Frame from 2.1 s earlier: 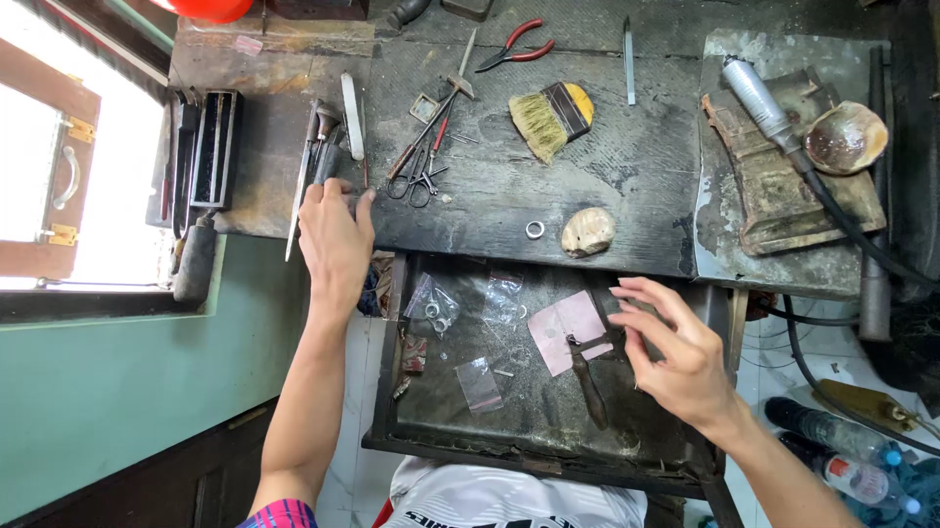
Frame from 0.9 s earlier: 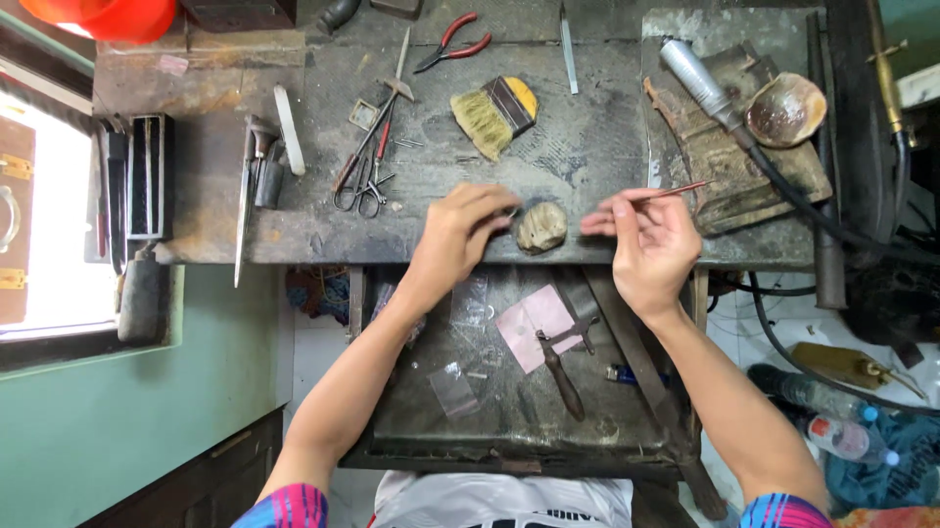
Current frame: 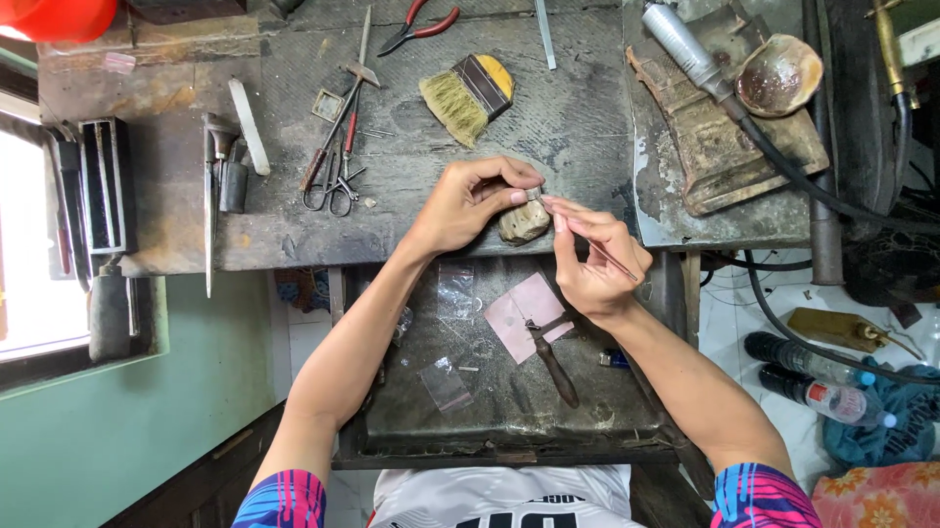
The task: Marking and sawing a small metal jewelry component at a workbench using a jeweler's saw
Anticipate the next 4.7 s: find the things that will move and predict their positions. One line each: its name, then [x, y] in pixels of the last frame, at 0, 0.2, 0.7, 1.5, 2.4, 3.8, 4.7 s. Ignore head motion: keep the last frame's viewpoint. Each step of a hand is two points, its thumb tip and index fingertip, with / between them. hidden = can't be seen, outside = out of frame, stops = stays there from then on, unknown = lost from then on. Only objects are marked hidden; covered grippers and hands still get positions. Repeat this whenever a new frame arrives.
red-handled needle file: [590, 242] [590, 240] [582, 240] [613, 189] stops
right hand: [553, 209]/[561, 226] [553, 207]/[561, 225] [546, 209]/[551, 222] [572, 189]/[586, 187] [572, 189]/[586, 187] [577, 185]/[589, 185] [563, 188]/[577, 191]

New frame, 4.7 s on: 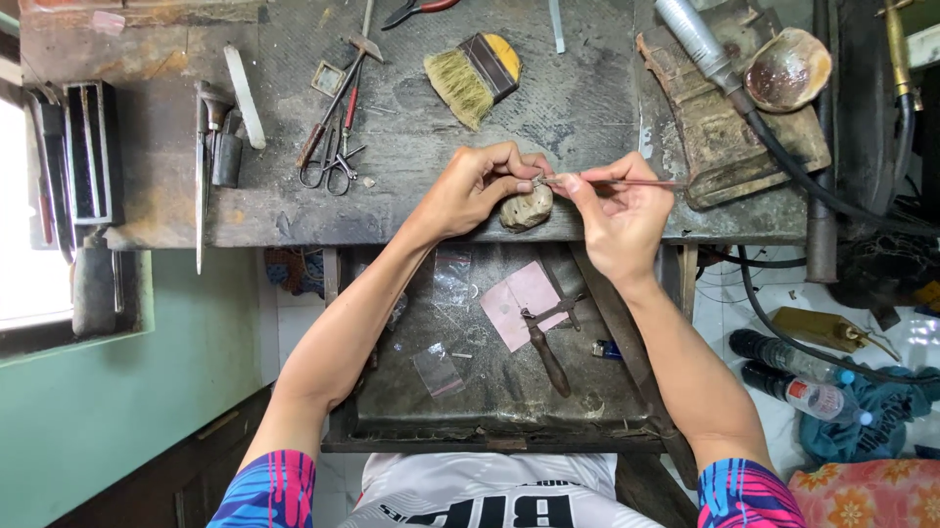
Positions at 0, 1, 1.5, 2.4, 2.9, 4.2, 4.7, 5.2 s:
red-handled needle file: [617, 182] [567, 224] [523, 244] [600, 197] [595, 194] [526, 244] [523, 242] [618, 187]
left hand: [534, 185]/[532, 183] [534, 185]/[532, 183] [535, 185]/[531, 183] [534, 186]/[530, 185] [533, 187]/[531, 185] [535, 186]/[528, 186] [534, 185]/[530, 186] [533, 186]/[519, 155]
right hand: [570, 174]/[584, 178] [550, 193]/[550, 212] [516, 208]/[518, 217] [562, 180]/[580, 192] [562, 178]/[580, 185] [514, 211]/[523, 220] [511, 214]/[517, 218] [603, 180]/[605, 177]

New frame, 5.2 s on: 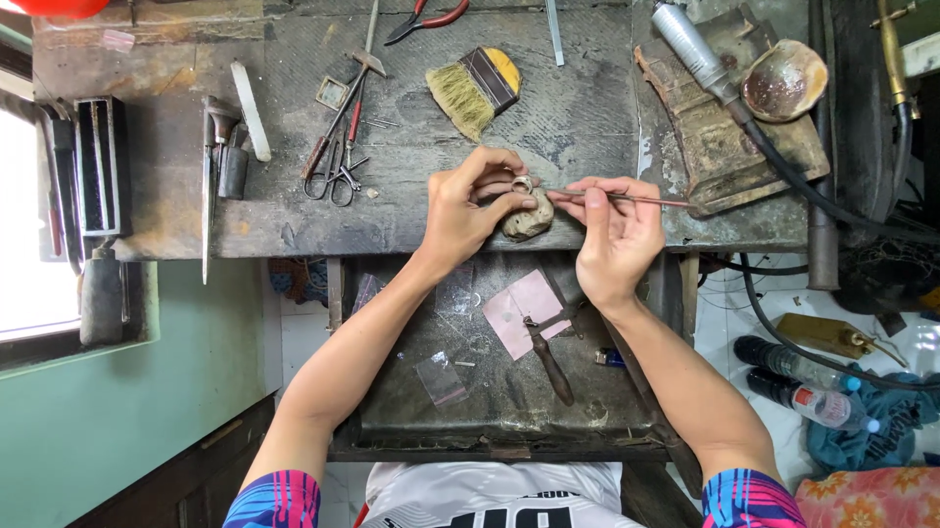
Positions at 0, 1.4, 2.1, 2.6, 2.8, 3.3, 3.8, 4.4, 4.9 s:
red-handled needle file: [617, 197] [594, 204] [609, 194] [608, 182] [607, 189] [601, 230] [609, 219] [606, 208] [605, 218]
left hand: [533, 196]/[519, 165] [535, 190]/[536, 184] [538, 192]/[528, 191] [539, 194]/[528, 194] [540, 196]/[530, 192] [542, 207]/[532, 204] stops
right hand: [603, 190]/[604, 186] [558, 189]/[560, 196] [567, 186]/[573, 194] [577, 183]/[587, 182] [573, 186]/[582, 186] [568, 213]/[581, 220] [578, 205]/[585, 210] [575, 197]/[587, 199] [574, 200]/[587, 213]

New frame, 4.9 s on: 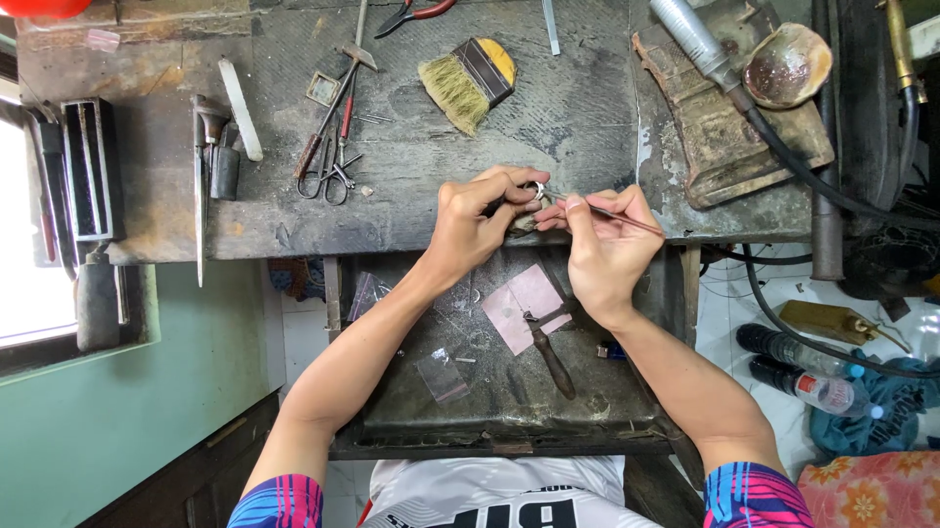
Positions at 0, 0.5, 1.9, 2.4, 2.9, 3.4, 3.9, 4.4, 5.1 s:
small silver ring: [535, 189] [535, 190] [535, 190] [523, 190] [521, 191] [523, 190] [523, 177] [517, 168] [521, 176]
red-handled needle file: [604, 213] [610, 200] [637, 219] [629, 203] [591, 166] [602, 166] [611, 171] [619, 166] [627, 176]
left hand: [537, 201]/[530, 203] [536, 200]/[533, 202] [538, 203]/[530, 203] [538, 202]/[515, 182] [534, 202]/[508, 183] [540, 202]/[514, 160] [532, 190]/[525, 158] [506, 165]/[521, 147] [522, 186]/[518, 151]
right hand: [571, 195]/[585, 207] [574, 187]/[590, 194] [597, 196]/[611, 204] [606, 194]/[601, 176] [581, 194]/[589, 162] [588, 186]/[598, 157] [593, 186]/[609, 160] [597, 187]/[611, 163] [602, 184]/[616, 169]

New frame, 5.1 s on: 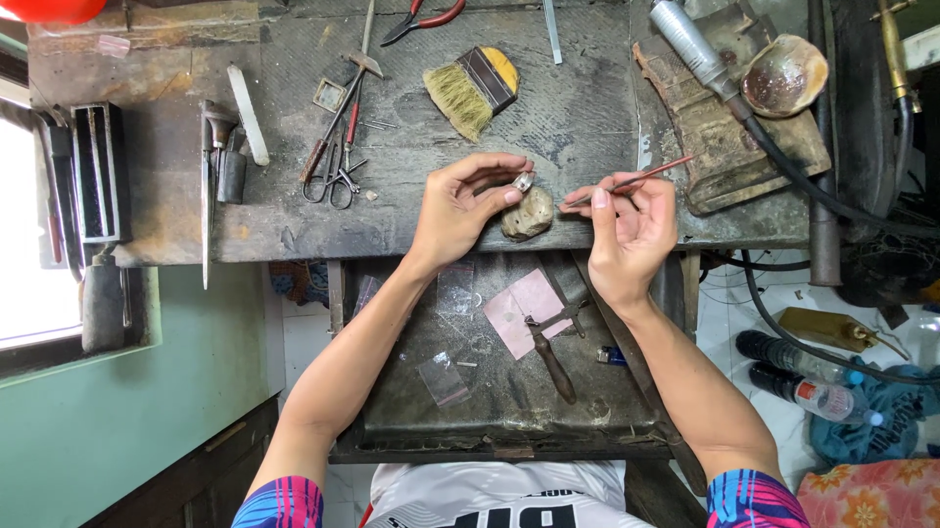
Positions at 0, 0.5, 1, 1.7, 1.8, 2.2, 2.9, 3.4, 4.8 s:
small silver ring: [523, 182] [521, 182] [534, 193] [541, 188] stops
red-handled needle file: [627, 182] [631, 189] [619, 203] [602, 218] [602, 217] [598, 215] [598, 220] [595, 221] [602, 215]
left hand: [524, 192]/[520, 157] [535, 198]/[523, 166] [543, 209]/[535, 189] [537, 185]/[546, 178] [537, 184]/[549, 176] [540, 190]/[544, 183] stops
right hand: [603, 190]/[617, 175] [602, 188]/[615, 179] [590, 194]/[600, 193] [571, 199]/[577, 211] [573, 197]/[576, 208] [560, 195]/[568, 208] [563, 194]/[564, 208] [559, 195]/[560, 210] [562, 194]/[570, 205]

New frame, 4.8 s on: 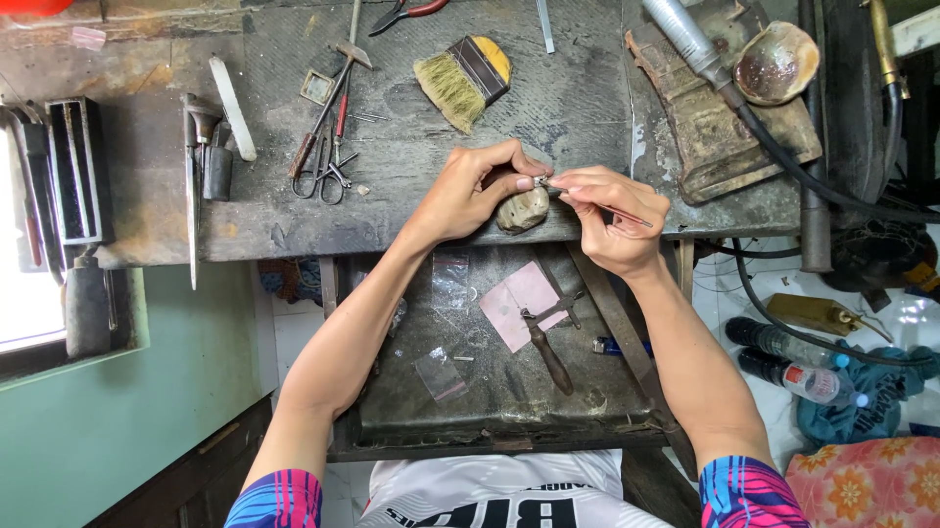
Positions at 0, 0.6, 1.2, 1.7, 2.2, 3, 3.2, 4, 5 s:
small silver ring: [540, 182] [539, 181] [540, 179] [527, 171] [530, 172] [531, 173] [532, 174] [526, 187] [515, 237]
red-handled needle file: [599, 205] [605, 197] [609, 210] [640, 175] [573, 151] [592, 131] stops
jeweler's saw with wooden handle: [542, 333] [542, 333] [542, 333] [542, 333] [542, 333] [542, 333] [545, 338] [597, 364] [581, 354]
left hand: [536, 180]/[534, 178] [536, 180]/[534, 178] [533, 179]/[539, 172] [526, 179]/[529, 149] [529, 176]/[537, 158] [526, 179]/[536, 144] [528, 183]/[537, 148] [517, 199]/[522, 162] [505, 246]/[507, 204]
right hand: [558, 185]/[566, 196] [563, 183]/[575, 194] [570, 188]/[578, 199] [610, 171]/[615, 147] [578, 168]/[579, 144] [537, 312]/[530, 289] [528, 337]/[524, 302] [591, 377]/[585, 332] [578, 364]/[571, 324]

